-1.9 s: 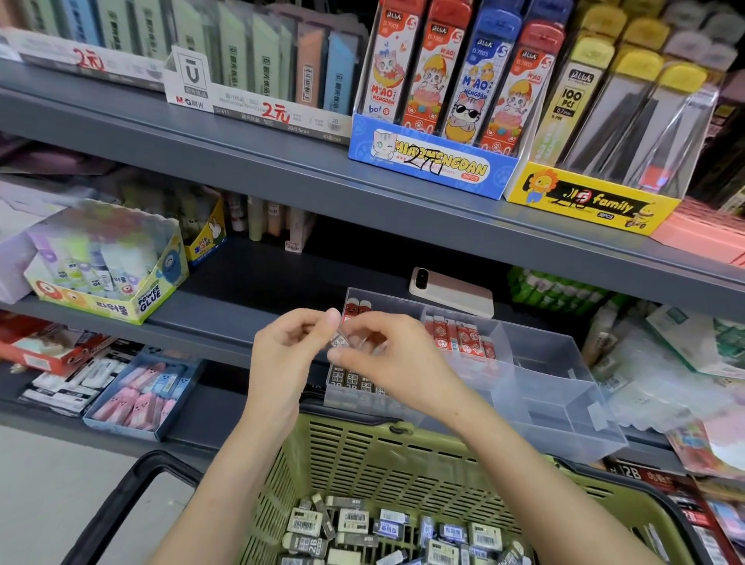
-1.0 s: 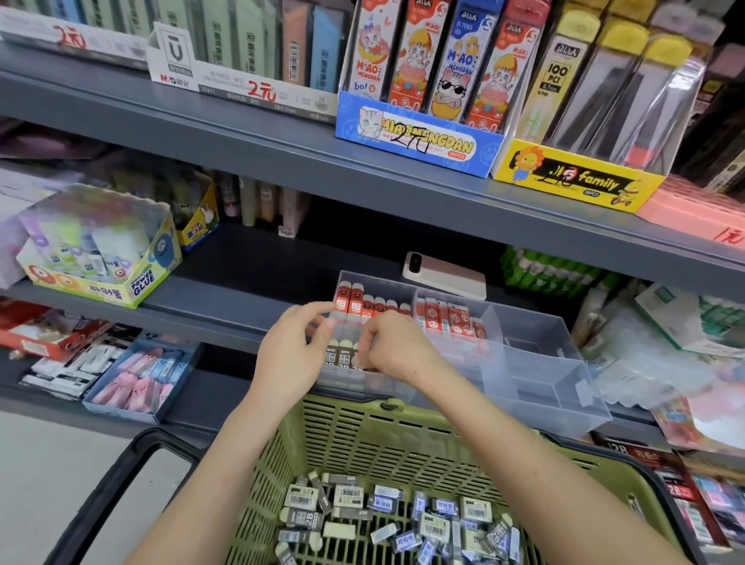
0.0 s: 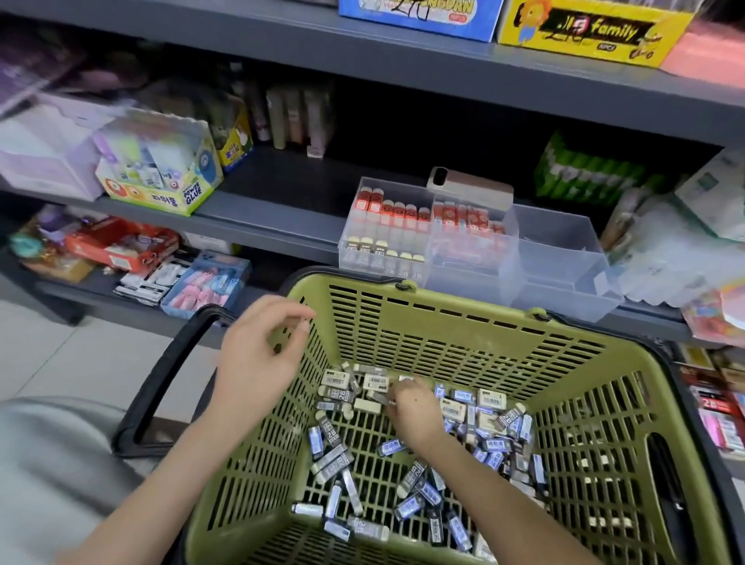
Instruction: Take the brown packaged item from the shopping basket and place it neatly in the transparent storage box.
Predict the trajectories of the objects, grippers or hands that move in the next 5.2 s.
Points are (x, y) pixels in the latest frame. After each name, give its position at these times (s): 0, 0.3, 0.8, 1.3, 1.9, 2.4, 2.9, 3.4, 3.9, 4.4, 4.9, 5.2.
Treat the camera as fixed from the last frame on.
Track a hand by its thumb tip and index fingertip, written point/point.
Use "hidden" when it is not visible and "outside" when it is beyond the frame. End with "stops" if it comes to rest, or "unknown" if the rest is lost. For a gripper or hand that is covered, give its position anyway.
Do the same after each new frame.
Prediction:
brown 2B eraser: hidden hidden hidden hidden hidden hidden hidden (336, 403) (352, 379) (415, 235) (394, 250) (390, 252)
brown 2B eraser: hidden hidden hidden hidden hidden hidden hidden (312, 309) (299, 295) (313, 199) (325, 195) (337, 199)
brown 2B eraser: hidden hidden hidden hidden hidden hidden (318, 367) (285, 335) (277, 323) (296, 226) (309, 221) (320, 224)
brown 2B eraser: hidden (355, 339) (294, 297) (299, 302) (337, 370) (311, 356) (339, 355) (289, 317) (280, 304) (293, 209) (304, 204) (314, 207)
left hand: (306, 323)/(319, 317) (372, 348)/(376, 314) (303, 287)/(309, 271) (309, 294)/(315, 277) (373, 352)/(370, 348) (344, 332)/(338, 331) (352, 316)/(374, 334) (312, 306)/(313, 283) (295, 289)/(297, 265) (312, 193)/(305, 181) (324, 191)/(320, 182) (337, 195)/(334, 186)
right hand: (388, 395)/(393, 399) (353, 363)/(352, 362) (315, 404)/(335, 357) (357, 436)/(372, 408) (347, 378)/(355, 346) (341, 449)/(364, 420) (331, 361)/(351, 324) (338, 403)/(346, 402) (360, 381)/(356, 375) (405, 218)/(424, 207) (394, 239)/(389, 240) (393, 249)/(388, 242)

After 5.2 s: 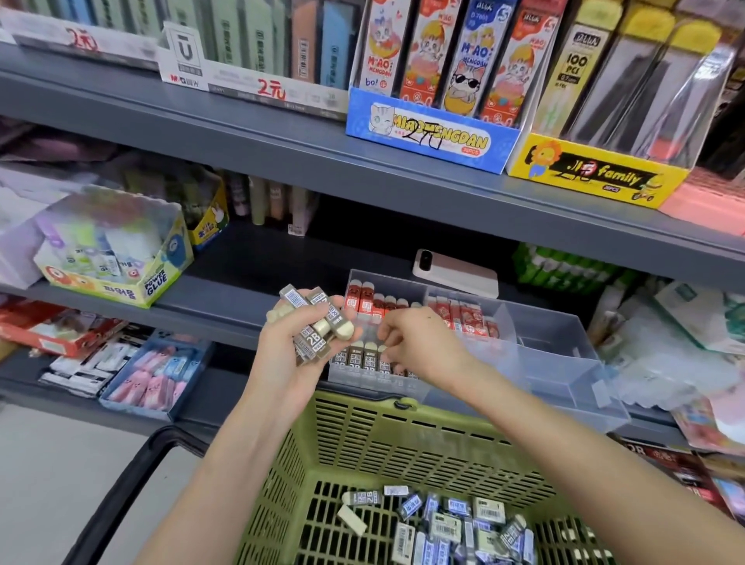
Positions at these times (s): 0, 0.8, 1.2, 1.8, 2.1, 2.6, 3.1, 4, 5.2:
brown 2B eraser: (333, 315) (329, 315) (401, 303) (401, 360) stops
brown 2B eraser: hidden hidden hidden (322, 309) (338, 323) (378, 328) (414, 361) (414, 368) (414, 368)
brown 2B eraser: (312, 340) (307, 350) (306, 350) (308, 353) (312, 364) (333, 380) (322, 369) (326, 377) (342, 345)
brown 2B eraser: (305, 320) (299, 326) (297, 326) (303, 326) (308, 327) (323, 333) (311, 326) (316, 330) (288, 340)
left hand: (333, 309)/(328, 295) (329, 311)/(327, 299) (328, 311)/(322, 308) (333, 314)/(333, 304) (345, 319)/(343, 307) (375, 338)/(355, 324) (352, 322)/(337, 306) (362, 325)/(353, 317) (292, 308)/(292, 300)
right hand: (386, 351)/(380, 343) (341, 334)/(342, 310) (422, 279)/(413, 284) (396, 341)/(387, 328) (388, 349)/(383, 331) (380, 303)/(375, 311) (402, 345)/(408, 327) (382, 302)/(374, 315) (342, 337)/(340, 322)

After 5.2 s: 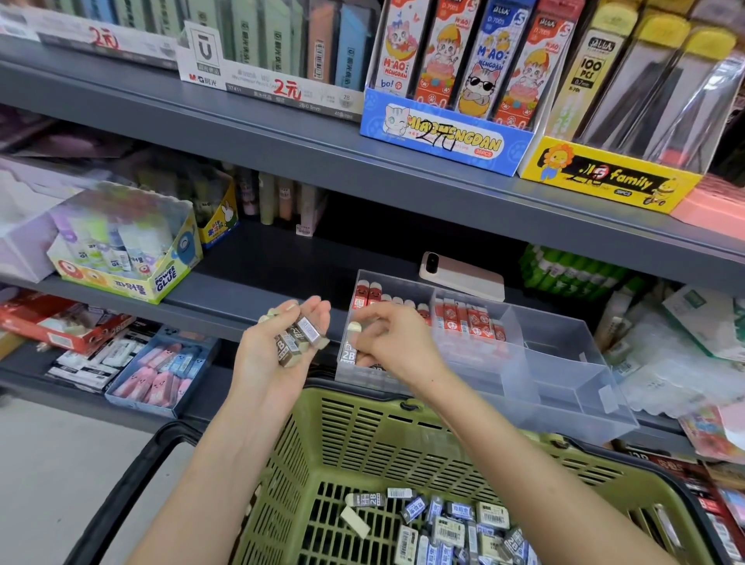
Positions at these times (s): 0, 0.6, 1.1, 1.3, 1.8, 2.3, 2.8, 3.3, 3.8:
brown 2B eraser: (286, 346) (314, 312) (367, 347) stops
brown 2B eraser: (307, 331) (322, 345) (301, 326) (307, 326) (328, 324) (380, 351) stops
brown 2B eraser: (296, 338) (312, 352) (292, 340) (295, 341) (312, 360) (296, 342) (331, 333) (405, 335) (394, 357)
left hand: (301, 307)/(301, 298) (337, 312)/(339, 299) (280, 285)/(314, 275) (288, 286)/(314, 269) (326, 293)/(357, 269) (299, 302)/(302, 296) (315, 295)/(335, 271) (365, 336)/(370, 301) (385, 355)/(384, 353)
right hand: (349, 336)/(348, 321) (330, 328)/(342, 324) (370, 342)/(365, 338) (368, 343)/(366, 332) (310, 342)/(324, 326) (380, 347)/(388, 362) (333, 321)/(344, 337) (408, 328)/(402, 326) (401, 347)/(392, 351)

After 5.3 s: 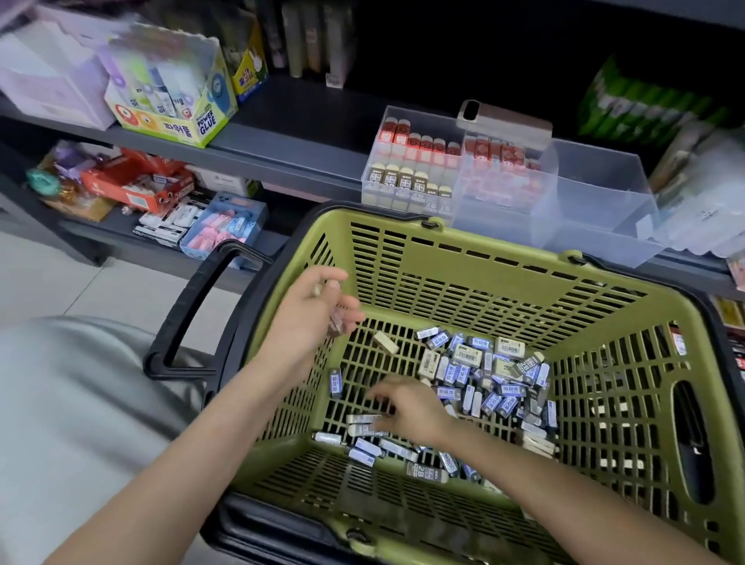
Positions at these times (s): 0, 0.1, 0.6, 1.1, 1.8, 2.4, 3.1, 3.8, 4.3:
brown 2B eraser: hidden hidden hidden hidden hidden hidden hidden (432, 364) (496, 154)
brown 2B eraser: hidden hidden hidden hidden hidden hidden (431, 338) (419, 294) (370, 139)
brown 2B eraser: hidden hidden hidden hidden (421, 368) (412, 345) (413, 363) (402, 316) (356, 183)
brown 2B eraser: (334, 317) (320, 316) (355, 339) (386, 359) (400, 371) (396, 351) (400, 370) (388, 320) (344, 185)
left hand: (334, 283)/(351, 277) (326, 287)/(342, 275) (392, 323)/(374, 319) (410, 349)/(407, 333) (452, 351)/(436, 353) (438, 323)/(426, 321) (449, 336)/(435, 340) (432, 280)/(428, 287) (374, 118)/(367, 131)
right hand: (367, 423)/(363, 392) (370, 427)/(365, 400) (378, 365)/(380, 355) (391, 453)/(402, 427) (439, 374)/(434, 360) (427, 411)/(423, 388) (425, 387)/(419, 379) (440, 364)/(427, 369) (486, 147)/(483, 167)

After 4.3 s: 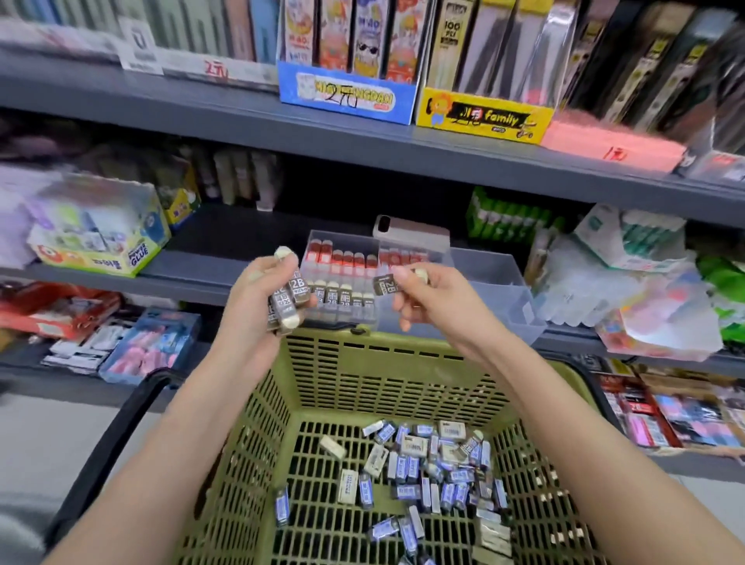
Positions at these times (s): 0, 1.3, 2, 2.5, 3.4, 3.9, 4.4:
brown 2B eraser: (396, 282) (357, 295) stops
brown 2B eraser: (293, 277) (282, 245) (341, 262) (363, 280) (364, 290) stops
brown 2B eraser: (285, 309) (278, 280) (308, 300) (291, 287) (280, 273) (331, 227) (307, 288)
brown 2B eraser: (275, 312) (258, 259) (295, 271) (271, 262) (270, 282) (261, 293) (262, 285)
left hand: (296, 257)/(291, 265) (285, 241)/(282, 253) (337, 269)/(327, 271) (310, 249)/(302, 260) (260, 224)/(278, 255) (254, 250)/(253, 257) (237, 254)/(252, 251)
right hand: (390, 271)/(391, 287) (350, 299)/(340, 260) (340, 240)/(337, 244) (343, 262)/(349, 265) (292, 278)/(302, 294) (345, 233)/(353, 231) (313, 278)/(311, 275)

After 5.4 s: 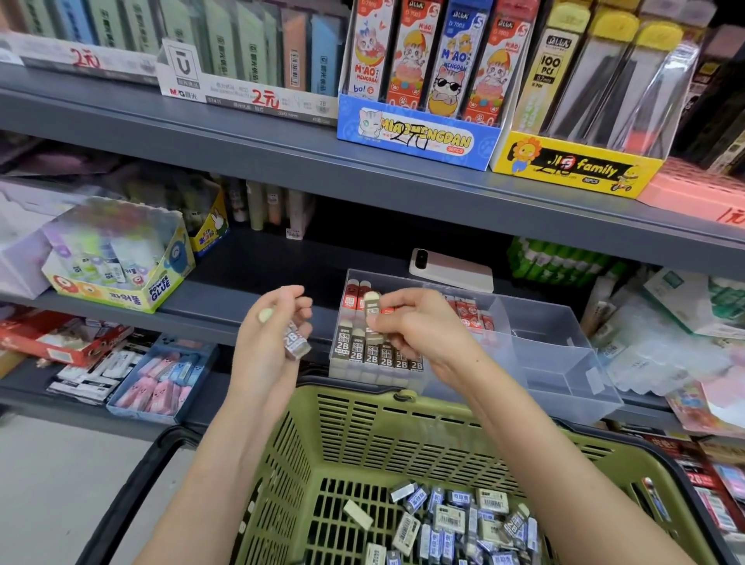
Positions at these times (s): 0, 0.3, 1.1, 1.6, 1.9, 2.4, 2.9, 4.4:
brown 2B eraser: (372, 318) (357, 341) stops
brown 2B eraser: (296, 343) (299, 335) (382, 319) (373, 344) stops
brown 2B eraser: (290, 344) (286, 346) (294, 344) (309, 329) (327, 333) (405, 331) (388, 346) (380, 339)
left hand: (287, 287)/(303, 285) (290, 305)/(294, 289) (299, 296)/(306, 281) (291, 298)/(308, 283) (314, 298)/(333, 278) (362, 334)/(378, 315) (369, 346)/(375, 340) (486, 480)/(512, 522)
right hand: (365, 322)/(373, 308) (355, 339)/(367, 346) (371, 322)/(381, 309) (368, 332)/(381, 351) (364, 312)/(383, 340) (398, 329)/(410, 309) (386, 339)/(396, 335) (480, 513)/(471, 494)

